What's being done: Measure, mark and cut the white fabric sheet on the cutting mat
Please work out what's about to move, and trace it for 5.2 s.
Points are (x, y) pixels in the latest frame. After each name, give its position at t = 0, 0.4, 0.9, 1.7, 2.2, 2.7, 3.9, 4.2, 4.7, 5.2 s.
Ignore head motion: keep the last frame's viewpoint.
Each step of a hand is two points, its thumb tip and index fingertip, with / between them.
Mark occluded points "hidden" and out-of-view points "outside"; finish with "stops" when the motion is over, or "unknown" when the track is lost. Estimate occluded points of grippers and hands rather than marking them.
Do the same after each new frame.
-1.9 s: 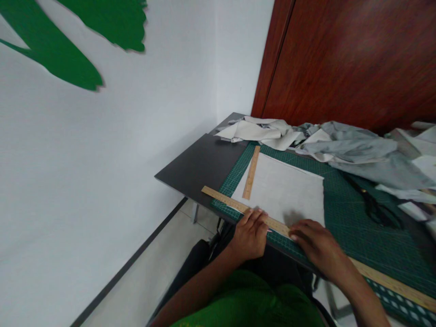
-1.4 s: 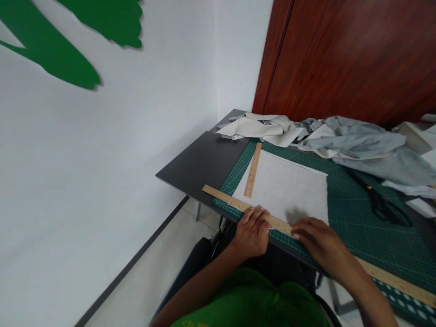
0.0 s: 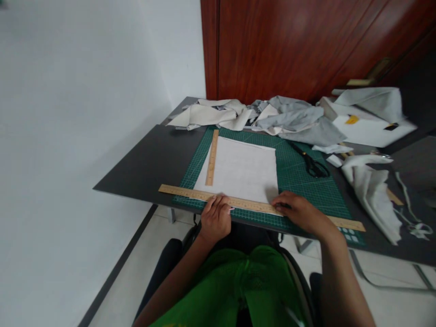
right hand: (277, 206)/(271, 209) (280, 208)/(271, 210) (279, 209)/(271, 211) (278, 209)/(271, 212) (275, 212)/(272, 214) (276, 212)/(271, 214) (277, 211)/(272, 213) (279, 209)/(272, 211) (279, 210)/(274, 213) (281, 212)/(278, 215)

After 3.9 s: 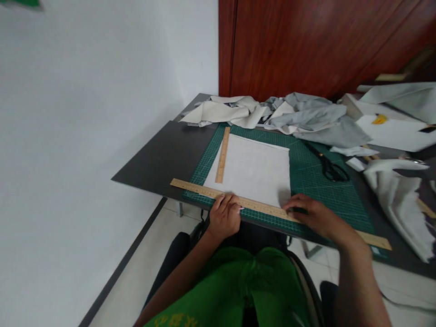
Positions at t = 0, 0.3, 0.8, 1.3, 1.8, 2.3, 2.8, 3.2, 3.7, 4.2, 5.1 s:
right hand: (289, 213)/(283, 214) (291, 211)/(283, 213) (291, 213)/(286, 215) (293, 215)/(289, 218) (294, 214)/(290, 217) (294, 213)/(290, 216) (293, 213)/(291, 216) (293, 210)/(291, 215) (292, 210)/(291, 215) (293, 217)/(291, 217) (297, 216)/(290, 215)

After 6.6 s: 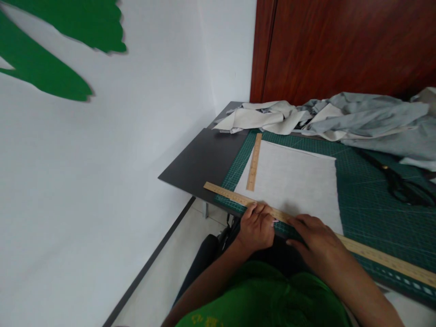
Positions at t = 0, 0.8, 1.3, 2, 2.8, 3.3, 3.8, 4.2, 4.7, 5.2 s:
long wooden ruler: (298, 223) (301, 225) (295, 218) (288, 214) (296, 222) (302, 226) (299, 224) (300, 225) (300, 223) (296, 222)
short wooden ruler: (255, 161) (255, 161) (255, 161) (255, 161) (258, 157) (275, 167) (272, 169) (290, 173) (319, 180) (323, 179)
pink tailor's chalk: (275, 221) (278, 222) (273, 213) (267, 204) (258, 183) (282, 186) (280, 172) (300, 183) (326, 195) (336, 186)
left hand: (271, 223)/(275, 221) (271, 223)/(275, 221) (269, 215)/(276, 215) (270, 203)/(270, 204) (260, 181)/(263, 178) (285, 184)/(285, 189) (282, 171)/(283, 175) (302, 181)/(303, 184) (332, 194)/(329, 198) (339, 182)/(337, 187)
right hand: (294, 237)/(285, 222) (295, 239)/(286, 223) (292, 224)/(285, 222) (285, 219)/(281, 216) (282, 219)/(276, 220) (286, 221)/(277, 221) (279, 219)/(274, 219) (277, 220)/(273, 219) (283, 220)/(276, 217) (281, 220)/(276, 219)

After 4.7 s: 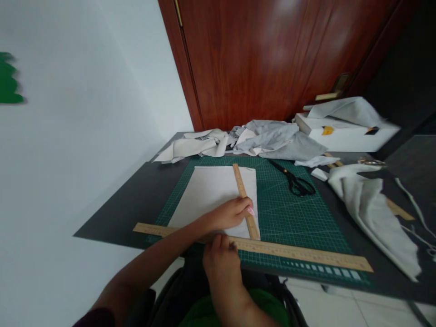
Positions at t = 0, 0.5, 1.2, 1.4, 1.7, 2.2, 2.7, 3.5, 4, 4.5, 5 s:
short wooden ruler: (244, 198) (248, 195) (248, 196) (247, 196) (248, 194) (249, 195) (249, 196) (250, 194) (249, 193) (251, 195) (253, 198)
pink tailor's chalk: (251, 211) (257, 200) (251, 193) (251, 191) (252, 190) (252, 195) (261, 197) (261, 208) stops
left hand: (252, 210)/(251, 214) (256, 196)/(256, 201) (248, 192)/(252, 194) (248, 190)/(251, 193) (250, 191)/(251, 193) (251, 193)/(252, 196) (251, 194)/(255, 187) (249, 196)/(255, 187) (251, 199)/(257, 188) (255, 214)/(255, 186) (258, 221)/(259, 187)
right hand: (217, 249)/(214, 246) (216, 249)/(215, 248) (211, 253)/(213, 250) (201, 271)/(214, 251) (232, 217)/(231, 210) (255, 207)/(248, 196) (262, 202)/(263, 200) (229, 249)/(227, 250) (225, 249)/(226, 250) (229, 250)/(227, 251) (229, 250)/(227, 250)

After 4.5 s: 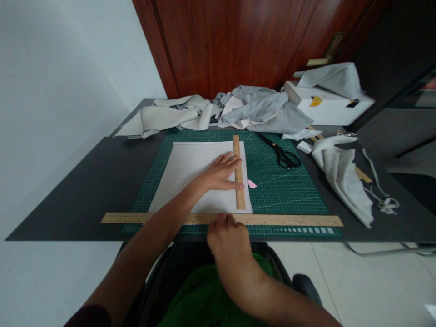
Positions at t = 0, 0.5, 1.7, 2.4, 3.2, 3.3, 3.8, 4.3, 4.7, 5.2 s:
left hand: (243, 189)/(242, 162) (247, 196)/(246, 162) stops

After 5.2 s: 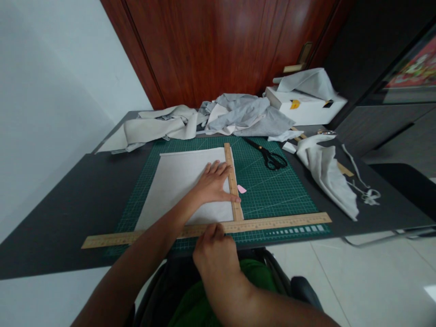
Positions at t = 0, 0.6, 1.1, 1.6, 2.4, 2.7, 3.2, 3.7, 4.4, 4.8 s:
left hand: (239, 203)/(234, 169) (240, 204)/(234, 169) (239, 203)/(234, 169) (239, 203)/(233, 168) (238, 203)/(232, 168) (238, 203)/(233, 169) (218, 173)/(209, 156) (209, 164)/(196, 153) (240, 206)/(238, 170) unknown

